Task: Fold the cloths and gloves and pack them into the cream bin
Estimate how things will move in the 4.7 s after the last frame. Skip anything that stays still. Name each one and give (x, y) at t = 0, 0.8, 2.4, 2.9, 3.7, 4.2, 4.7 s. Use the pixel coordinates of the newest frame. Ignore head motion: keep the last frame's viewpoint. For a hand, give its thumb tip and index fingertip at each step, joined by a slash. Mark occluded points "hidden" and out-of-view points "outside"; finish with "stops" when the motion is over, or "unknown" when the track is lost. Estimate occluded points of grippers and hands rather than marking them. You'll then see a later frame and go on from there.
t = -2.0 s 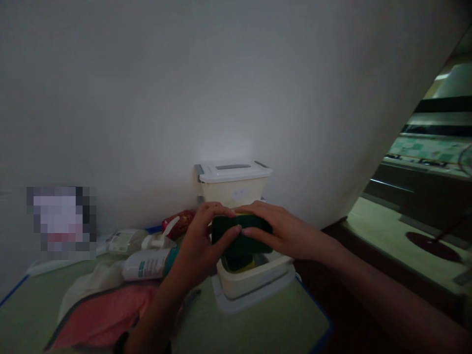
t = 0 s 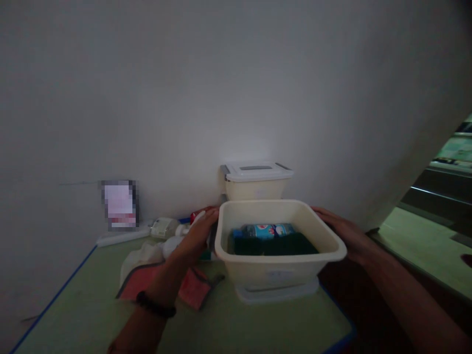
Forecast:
cream bin with grey latches: (277, 246) (177, 277) (183, 275) (181, 276) (176, 280) stops
white lid with grey handle: (277, 292) (277, 292) (277, 292) (272, 279) (194, 255) (131, 215) (154, 197)
left hand: (221, 212)/(227, 211) (119, 253)/(131, 245) unknown
right hand: (310, 214)/(300, 211) (216, 235)/(214, 232) (228, 235)/(221, 234) (269, 276)/(257, 270) (226, 240)/(216, 233) (201, 201)/(196, 204) (200, 207)/(200, 206)

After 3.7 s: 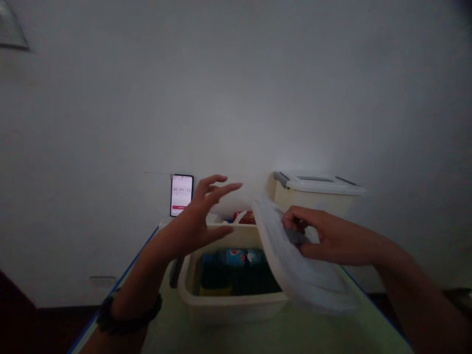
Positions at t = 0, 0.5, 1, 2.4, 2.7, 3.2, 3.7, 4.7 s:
white lid with grey handle: (301, 256) (233, 199) (250, 190) (248, 209) (248, 204) (248, 205) (242, 208) (250, 261)
left hand: (230, 225)/(237, 189) (211, 199)/(210, 201) (199, 195)/(204, 198) (213, 220)/(210, 216) (216, 221)/(212, 218) (214, 219)/(209, 217) (205, 215)/(195, 200) (217, 221)/(220, 226)
right hand: (306, 248)/(294, 238) (277, 201)/(266, 204) (270, 208)/(264, 208) (267, 215)/(262, 214) (268, 214)/(261, 213) (269, 213)/(264, 209) unknown

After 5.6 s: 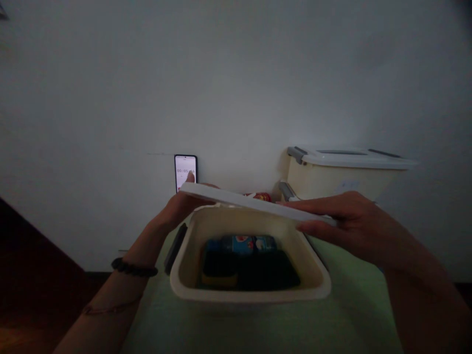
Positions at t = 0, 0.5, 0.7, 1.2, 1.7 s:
white lid with grey handle: (254, 205) (248, 252) stops
left hand: (196, 172)/(221, 196) (220, 214)/(230, 208) (220, 215)/(230, 209) (218, 209)/(224, 210) (231, 223)/(232, 208)
right hand: (295, 230)/(275, 211) (292, 281)/(271, 261) (292, 278)/(271, 260) (266, 234)/(253, 211) (256, 233)/(250, 210)

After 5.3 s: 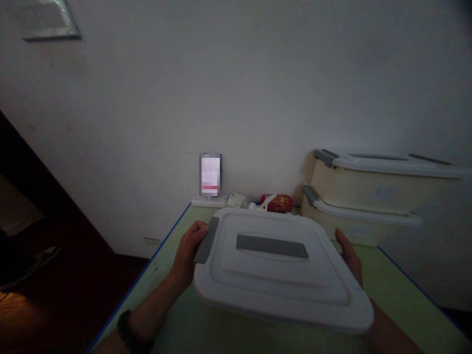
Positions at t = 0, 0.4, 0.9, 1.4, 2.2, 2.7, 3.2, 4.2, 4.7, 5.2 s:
cream bin with grey latches: (274, 305) (272, 301) (266, 290) (264, 293) (260, 293) (264, 291) (272, 298) (402, 312) (394, 304) (394, 304)
white lid with grey handle: (274, 261) (265, 260) (260, 263) (258, 262) (254, 265) (256, 258) (265, 260) (376, 262) (372, 272) (372, 272)
cream bin with white lid: (380, 184) (380, 184) (380, 184) (380, 184) (380, 184) (380, 184) (380, 184) (380, 184) (380, 184) (404, 143)
cream bin with white lid: (358, 224) (358, 224) (358, 224) (358, 224) (358, 224) (358, 224) (358, 224) (358, 224) (362, 211) (386, 190)
left hand: (210, 228)/(205, 237) (250, 210)/(251, 209) (262, 223)/(259, 212) (262, 223)/(259, 211) (262, 221)/(254, 211) (232, 213)/(224, 217) (210, 252)/(237, 214) (346, 228)/(309, 206) (332, 191)/(304, 182) (359, 164)/(330, 150)
right hand: (323, 238)/(309, 242) (324, 229)/(301, 236) (319, 229)/(304, 233) (333, 254)/(316, 251) (329, 246)/(334, 272) (329, 226)/(308, 220) (326, 230)/(313, 230) outside/(456, 259) unknown

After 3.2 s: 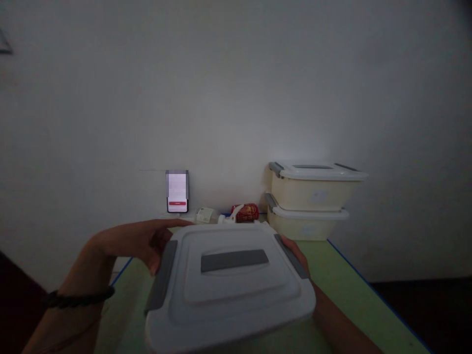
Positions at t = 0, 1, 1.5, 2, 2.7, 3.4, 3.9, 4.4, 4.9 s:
cream bin with grey latches: (232, 310) (340, 294) (335, 289) (335, 289) (335, 289) (324, 269) (303, 229) (301, 222) (299, 225)
white lid with grey handle: (234, 272) (327, 254) (325, 264) (325, 264) (325, 264) (322, 256) (305, 218) (306, 213) (310, 208)
cream bin with white lid: (313, 186) (313, 186) (313, 186) (324, 157) (399, 157) (352, 158) (319, 146) (318, 146) (324, 144)
cream bin with white lid: (305, 222) (305, 222) (310, 212) (318, 194) (393, 244) (352, 222) (321, 187) (317, 182) (356, 164)
left hand: (161, 275)/(198, 230) (293, 229)/(269, 213) (284, 197)/(265, 191) (297, 174)/(280, 163) (328, 214)/(290, 178) (312, 243)/(282, 201) (293, 210)/(274, 186) (294, 209)/(271, 186) (288, 143)/(269, 135)
right hand: (278, 234)/(269, 235) (380, 236)/(368, 242) unknown

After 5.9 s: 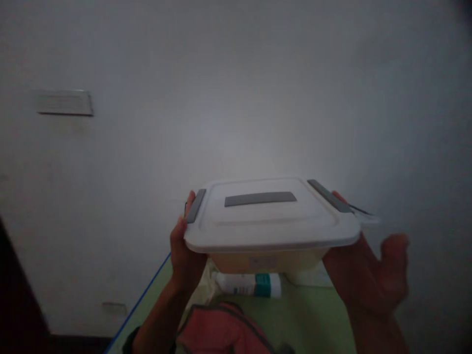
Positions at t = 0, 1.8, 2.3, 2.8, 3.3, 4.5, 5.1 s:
cream bin with white lid: (267, 226) (229, 310) (228, 315) (228, 315) (225, 319) stops
left hand: (178, 214)/(191, 194) (194, 255)/(187, 269) (195, 255)/(190, 264) (212, 253)/(213, 251) (217, 283)/(225, 271) (216, 288)/(221, 268) (217, 292)/(221, 267)
right hand: (394, 230)/(330, 194) (268, 266)/(265, 271) (269, 267)/(266, 276) (266, 268)/(265, 279) (271, 276)/(267, 273) (274, 278)/(263, 270) (239, 280)/(234, 276)

